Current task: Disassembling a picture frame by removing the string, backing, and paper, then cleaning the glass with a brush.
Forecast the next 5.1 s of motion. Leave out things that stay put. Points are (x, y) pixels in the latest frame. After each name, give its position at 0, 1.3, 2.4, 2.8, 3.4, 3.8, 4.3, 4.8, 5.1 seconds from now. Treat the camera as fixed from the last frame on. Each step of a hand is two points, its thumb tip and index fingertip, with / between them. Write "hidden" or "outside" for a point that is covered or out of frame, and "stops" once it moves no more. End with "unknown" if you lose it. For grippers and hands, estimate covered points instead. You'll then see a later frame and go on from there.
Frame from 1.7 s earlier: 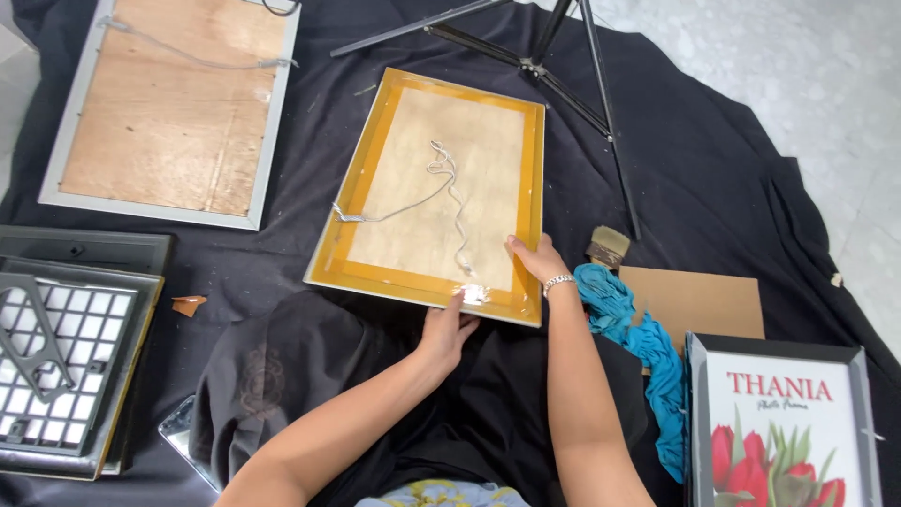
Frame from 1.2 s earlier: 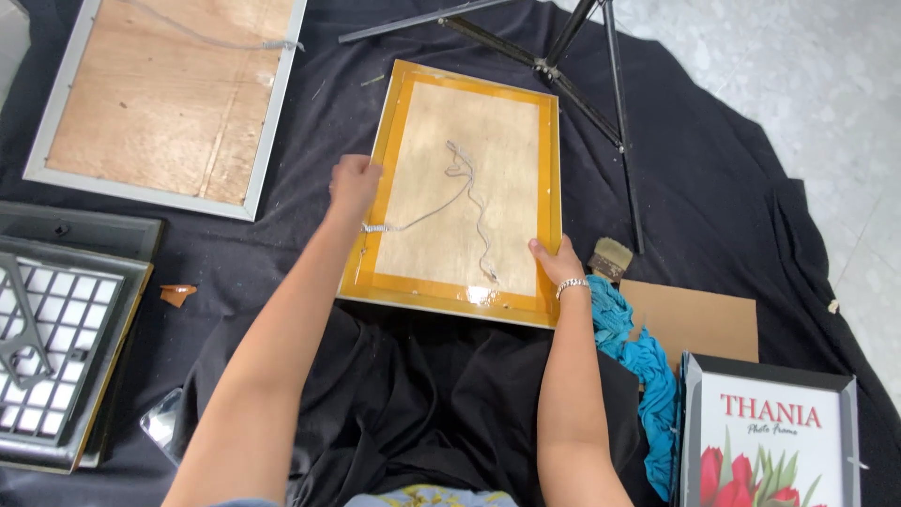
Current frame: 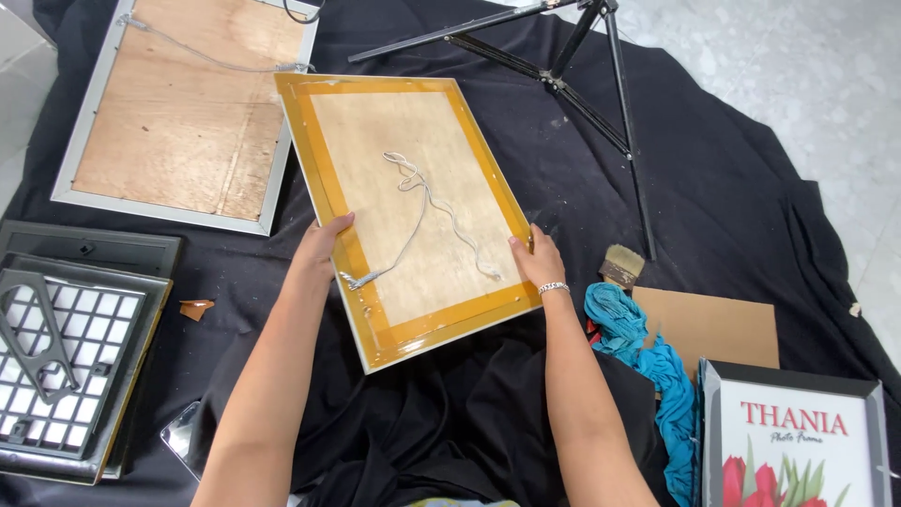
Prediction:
yellow-bordered picture frame with wooden backing: (408, 207) (427, 180) (419, 177) stops
white string: (421, 194) (421, 194) (436, 171) stops
left hand: (349, 218)/(339, 212) (444, 240)/(432, 247) (477, 276)/(471, 267) (476, 283)/(473, 273) (471, 266)/(473, 262) stops
right hand: (512, 235)/(531, 226) (540, 242)/(564, 234) (473, 253)/(473, 248) (480, 268)/(481, 268) (477, 274)/(478, 269) (477, 279)/(477, 276) (472, 275)/(475, 273) (476, 266)/(483, 274) (475, 268)/(478, 269)

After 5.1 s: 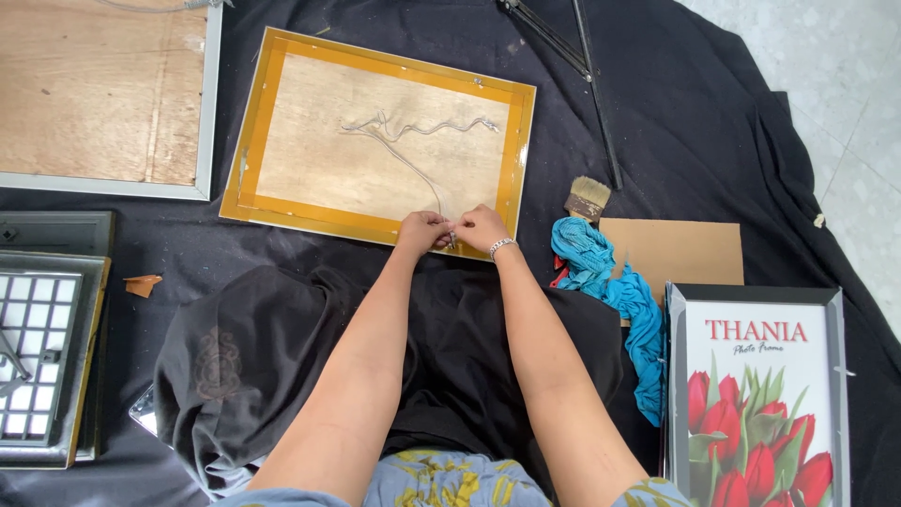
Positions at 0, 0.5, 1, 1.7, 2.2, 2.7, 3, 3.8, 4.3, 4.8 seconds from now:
right hand: (454, 232)/(457, 232) (456, 241)/(454, 232) (446, 244)/(452, 235) (443, 218)/(434, 216) (450, 237)/(451, 234) (445, 232)/(450, 238) (455, 226)/(453, 235) (448, 241)/(449, 235) (452, 221)/(454, 227) (445, 248)/(445, 237)

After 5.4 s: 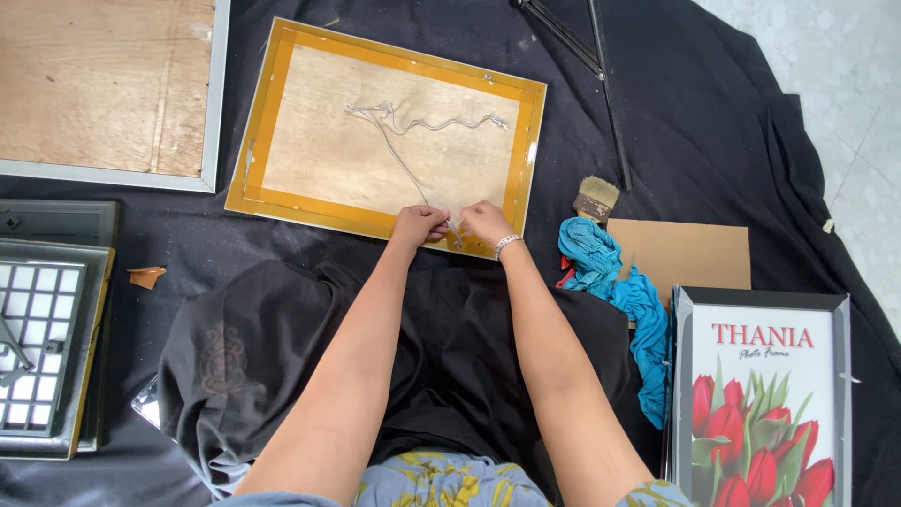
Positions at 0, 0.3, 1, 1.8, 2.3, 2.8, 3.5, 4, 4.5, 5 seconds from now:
right hand: (460, 216)/(460, 221) (455, 197)/(452, 210) (458, 231)/(460, 230) (459, 202)/(456, 210) (459, 228)/(460, 229) (465, 201)/(465, 203) (456, 237)/(458, 230) (463, 214)/(464, 215) (471, 213)/(465, 217) (460, 229)/(461, 231)

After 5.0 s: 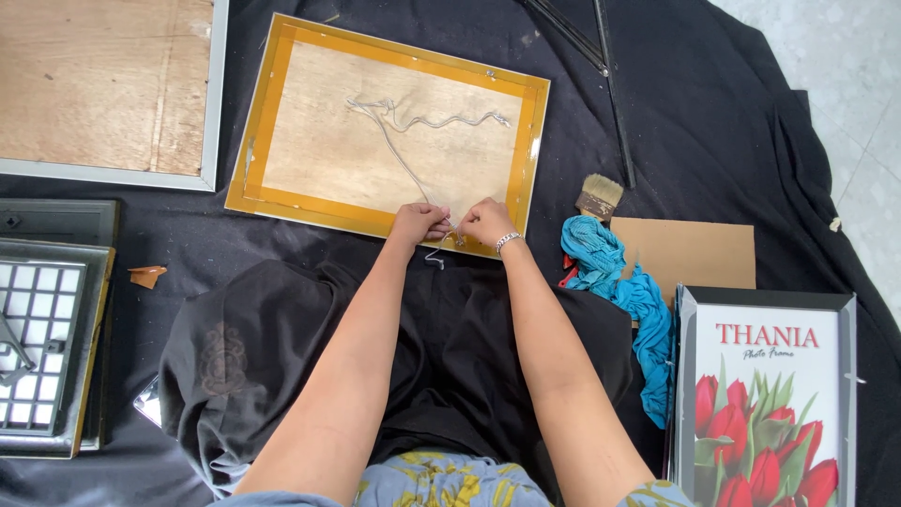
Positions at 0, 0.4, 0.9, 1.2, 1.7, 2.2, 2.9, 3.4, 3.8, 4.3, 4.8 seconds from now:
right hand: (463, 227)/(463, 229) (461, 213)/(465, 222) (462, 225)/(466, 227) (471, 203)/(469, 209) (467, 210)/(467, 210) (463, 239)/(460, 230) (459, 216)/(458, 222) (453, 201)/(452, 216) (457, 236)/(457, 228) (458, 226)/(458, 228) (481, 180)/(471, 182)

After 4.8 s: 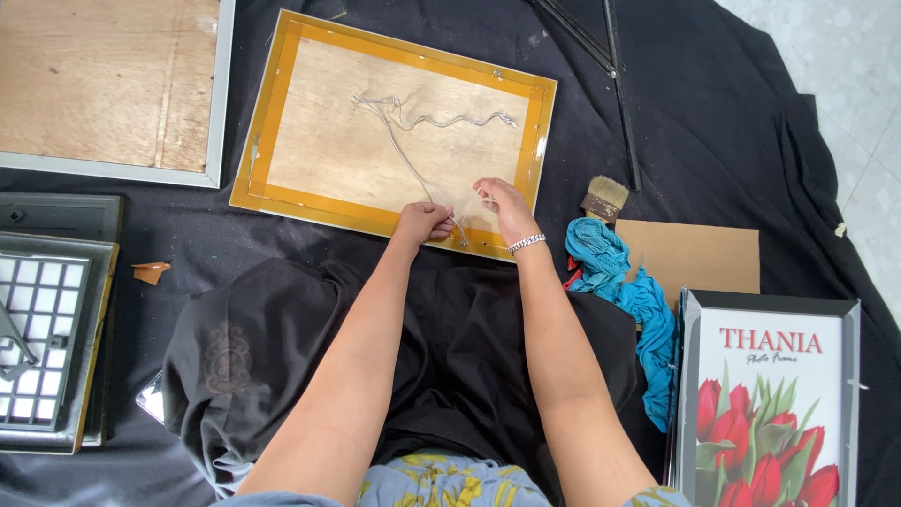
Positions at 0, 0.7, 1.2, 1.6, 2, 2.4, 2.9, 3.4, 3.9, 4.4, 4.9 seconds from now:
white string: (404, 148) (405, 150) (405, 151) (407, 150) (414, 153) (425, 158) (424, 163) (472, 176) (449, 169) (463, 182) (458, 239)
left hand: (449, 210)/(448, 214) (450, 209)/(449, 214) (449, 208)/(449, 213) (454, 210)/(448, 210) (472, 248)/(462, 230) (450, 218)/(450, 217) (432, 205)/(429, 207) (349, 163)/(356, 166) (473, 267)/(465, 216) (336, 170)/(347, 174) (460, 269)/(471, 209)
right hand: (482, 181)/(473, 184) (463, 233)/(463, 230) (501, 182)/(496, 187) (502, 168)/(489, 164) (469, 200)/(460, 188) (499, 215)/(506, 210) (471, 221)/(476, 223) (567, 183)/(566, 187) (458, 197)/(465, 186) (569, 179)/(578, 174) (429, 267)/(418, 262)

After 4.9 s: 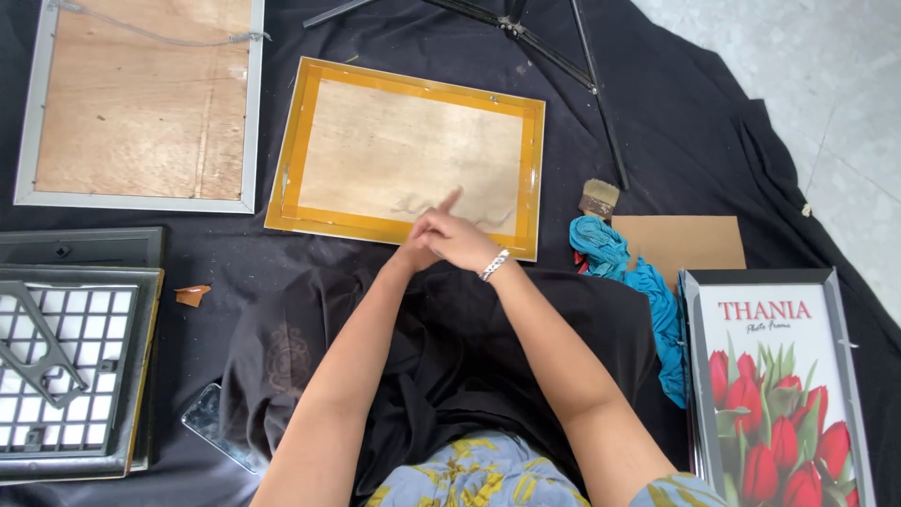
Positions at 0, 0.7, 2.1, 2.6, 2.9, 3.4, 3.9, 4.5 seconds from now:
white string: (448, 215) (442, 211) (437, 215) (578, 126) (555, 158) (567, 142) stops
left hand: (451, 248)/(456, 192) (463, 249)/(447, 220) (430, 201)/(438, 205) (423, 228)/(416, 201) (419, 234)/(419, 205) (423, 234)/(430, 203) (427, 236)/(435, 208) (435, 237)/(437, 213)
right hand: (425, 238)/(415, 236) (448, 195)/(439, 175) (431, 237)/(441, 233) (571, 150)/(572, 150) (563, 175)/(590, 146) (505, 195)/(523, 191) (525, 190)/(533, 174) (535, 195)/(538, 198)

